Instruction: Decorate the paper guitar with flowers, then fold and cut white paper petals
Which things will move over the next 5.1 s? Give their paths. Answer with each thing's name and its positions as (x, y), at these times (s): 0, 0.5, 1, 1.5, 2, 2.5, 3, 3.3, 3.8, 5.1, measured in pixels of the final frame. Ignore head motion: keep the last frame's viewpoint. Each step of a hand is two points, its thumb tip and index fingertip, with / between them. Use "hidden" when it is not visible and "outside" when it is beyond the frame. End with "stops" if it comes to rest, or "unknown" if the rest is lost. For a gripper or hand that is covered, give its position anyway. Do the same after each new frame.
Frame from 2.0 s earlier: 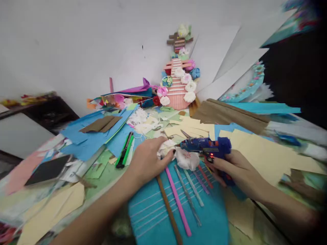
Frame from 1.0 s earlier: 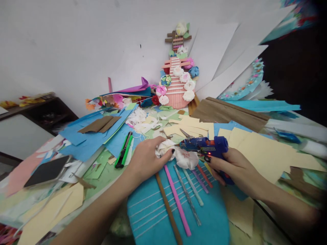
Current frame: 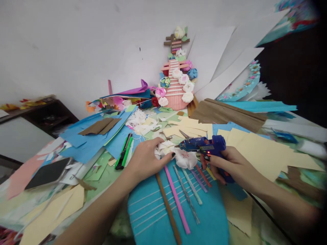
blue hot glue gun: (207, 146) (205, 144) (202, 144) (201, 143) (199, 143) (198, 142) (198, 142) (197, 142) (202, 139) (198, 140)
left hand: (172, 153)/(167, 144) (169, 140)/(171, 134) (197, 136)/(201, 137) (198, 148)/(195, 139) (196, 151)/(198, 142) (191, 145)/(199, 142) (192, 143)/(199, 142) (192, 143)/(199, 142) (172, 118)/(198, 120) (168, 159)/(162, 139)
right hand: (205, 156)/(217, 176) (202, 155)/(207, 166) (199, 153)/(205, 166) (199, 154)/(207, 168) (196, 153)/(197, 165) (196, 152)/(198, 164) (196, 152)/(196, 164) (195, 152)/(194, 164) (198, 148)/(197, 160) (196, 149)/(195, 161)

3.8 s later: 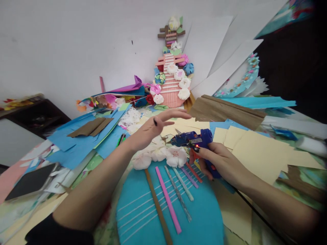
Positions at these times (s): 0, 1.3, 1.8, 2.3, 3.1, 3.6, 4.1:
blue hot glue gun: (198, 140) (193, 142) (228, 130) (251, 146) (252, 142) stops
blue paper guitar with white flowers: (172, 197) (172, 197) (172, 197) (172, 197) (188, 209) stops
left hand: (161, 119)/(193, 119) (162, 161)/(156, 140) (161, 155)/(157, 144) (167, 152)/(157, 148) (188, 161)/(178, 151) (187, 160)/(180, 151) (187, 160)/(181, 152)
right hand: (194, 150)/(193, 162) (191, 152)/(191, 165) (229, 139)/(236, 141) (247, 138)/(253, 142) (197, 151)/(183, 148) (196, 152)/(184, 151) (192, 157)/(183, 150)

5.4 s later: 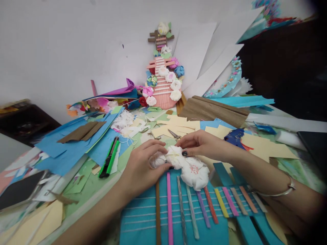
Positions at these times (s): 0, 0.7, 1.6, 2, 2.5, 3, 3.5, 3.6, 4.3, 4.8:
left hand: (170, 163)/(170, 154) (168, 159)/(170, 156) (168, 158)/(170, 156) (169, 159)/(170, 156) (169, 159)/(171, 156) (169, 159)/(170, 154) (178, 167)/(172, 146) (177, 166)/(172, 147) (179, 167)/(172, 147) (178, 164)/(172, 148)

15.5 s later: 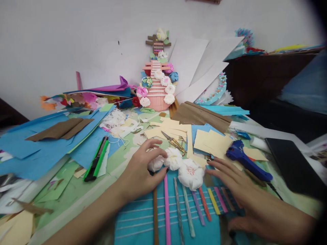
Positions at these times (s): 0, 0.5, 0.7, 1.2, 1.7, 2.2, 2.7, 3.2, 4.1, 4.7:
blue paper guitar with white flowers: (176, 203) (173, 199) (169, 181) (160, 147) stops
left hand: (162, 166)/(168, 160) (159, 162)/(165, 154) (150, 155)/(156, 142) (131, 149)/(133, 124) (133, 146)/(136, 124) (132, 144)/(136, 123) (133, 145)/(135, 125) (131, 149)/(130, 128) (131, 137)/(120, 123) (123, 132)/(116, 124)
right hand: (224, 218)/(208, 172) (222, 196)/(201, 177) (215, 170)/(200, 158) (200, 120)/(187, 114) (196, 121)/(186, 114) (196, 122)/(185, 112) (197, 123)/(187, 115) (199, 122)/(186, 114) (201, 126)/(185, 115) (204, 127)/(189, 120)

